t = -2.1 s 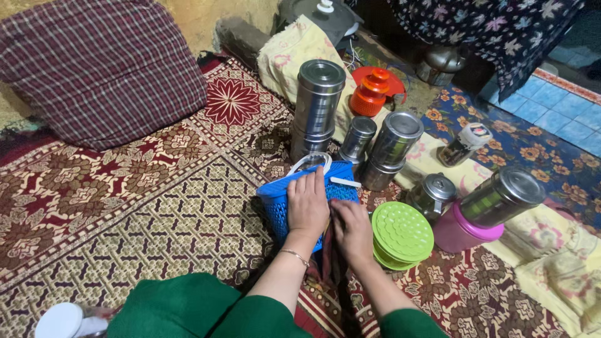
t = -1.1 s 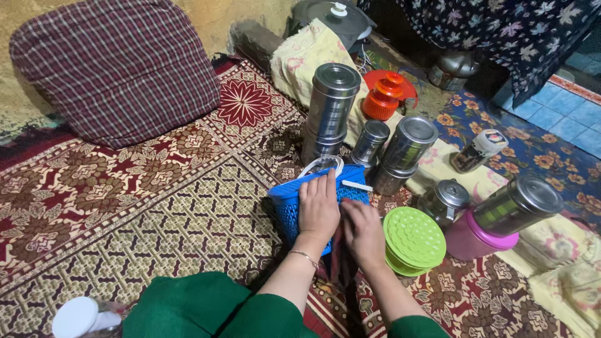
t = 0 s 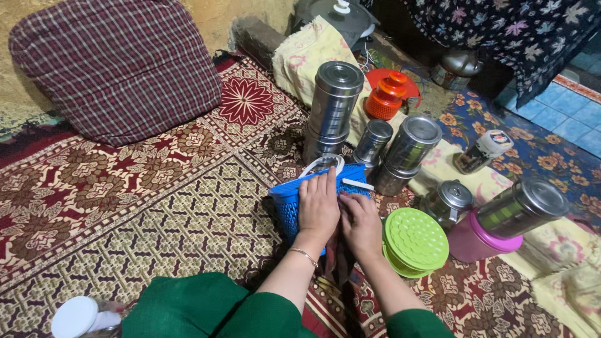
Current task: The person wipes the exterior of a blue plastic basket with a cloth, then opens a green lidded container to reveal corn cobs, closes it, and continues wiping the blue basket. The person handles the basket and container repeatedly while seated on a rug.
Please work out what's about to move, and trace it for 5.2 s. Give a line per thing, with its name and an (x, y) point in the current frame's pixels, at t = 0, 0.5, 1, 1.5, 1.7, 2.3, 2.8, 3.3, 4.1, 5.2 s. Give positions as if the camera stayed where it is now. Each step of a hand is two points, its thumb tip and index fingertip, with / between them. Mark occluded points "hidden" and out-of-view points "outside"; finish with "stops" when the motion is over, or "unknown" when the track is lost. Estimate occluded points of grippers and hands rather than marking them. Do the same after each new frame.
blue plastic basket: (316, 208) (300, 205) (300, 205) (300, 205) (300, 207) (329, 220) (318, 217) (319, 214) (327, 224) (320, 182)
brown and maroon patterned cloth: (338, 255) (344, 236) (344, 236) (342, 230) (342, 233) (373, 246) (372, 249) (366, 243) (377, 254) (434, 235)
left hand: (335, 192)/(331, 167) (334, 194)/(333, 170) (333, 192)/(332, 168) (333, 191)/(331, 168) (333, 192)/(331, 169) (335, 191)/(348, 167) (368, 208)/(359, 184) (362, 203)/(359, 181) (288, 179)/(296, 183) (341, 194)/(339, 176)
right hand: (342, 209)/(342, 195) (351, 179)/(348, 163) (348, 176)/(345, 164) (352, 174)/(353, 164) (348, 184)/(346, 172) (385, 196)/(379, 184) (376, 199)/(379, 185) (375, 200)/(377, 188) (388, 209)/(380, 202) (477, 184)/(488, 169)

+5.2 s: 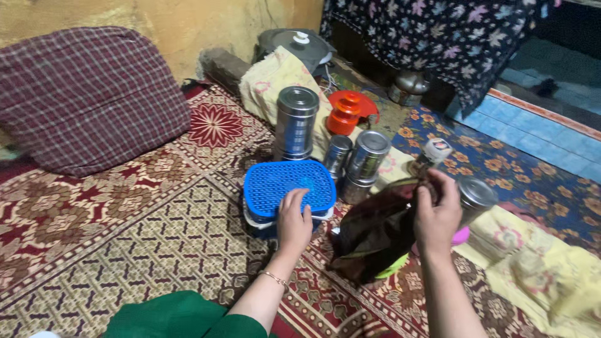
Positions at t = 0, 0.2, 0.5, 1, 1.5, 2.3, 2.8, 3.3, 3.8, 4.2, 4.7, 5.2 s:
blue plastic basket: (289, 197) (268, 199) stops
brown and maroon patterned cloth: (376, 233) (387, 242) (375, 249) (377, 260) (370, 208) (359, 179) (327, 235) stops
green lidded round container: (393, 265) (393, 265) (373, 229) (368, 232) (347, 188) (281, 179) (274, 173) (277, 178) (279, 180) (287, 185) (286, 179) (288, 178)
left hand: (308, 207)/(306, 190) (335, 230)/(333, 216) (346, 233)/(344, 227) (355, 241)/(350, 221) (334, 200)/(326, 178) (275, 178)/(260, 160) (298, 215)/(260, 155) (291, 209)/(259, 158) (289, 210)/(260, 160) (300, 215)/(266, 164) (298, 213)/(271, 164) (296, 211)/(275, 167)
right hand: (423, 188)/(430, 174) (434, 203)/(441, 189) (381, 253)/(403, 228) (396, 248)/(400, 239) (395, 193)/(400, 182) (383, 162)/(394, 155) (308, 168)/(312, 152) (283, 205)/(284, 172) (289, 196)/(285, 179) (282, 161)/(282, 156) (270, 155)/(274, 157) (264, 159)/(272, 161)

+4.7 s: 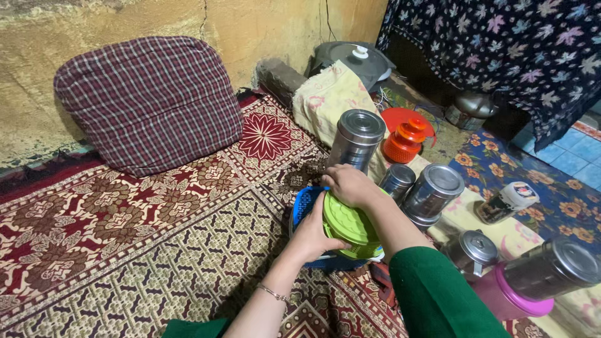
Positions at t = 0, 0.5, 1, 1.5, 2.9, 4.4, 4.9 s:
brown and maroon patterned cloth: (381, 280) (381, 280) (381, 280) (381, 280) (381, 280) (413, 266) (471, 306)
green lidded round container: (353, 223) (353, 223) (354, 222) (352, 223) (356, 222) (374, 218) (442, 280)
left hand: (348, 247)/(323, 188) (346, 246)/(328, 192) (346, 246)/(329, 198) (346, 246)/(329, 198) (346, 246)/(329, 193) (364, 248)/(347, 197) (434, 311)/(413, 253)
right hand: (323, 178)/(326, 180) (317, 181)/(323, 183) (318, 185)/(322, 184) (317, 189)/(316, 185) (303, 195)/(320, 195) (440, 253)/(440, 254) (499, 276)/(507, 267)

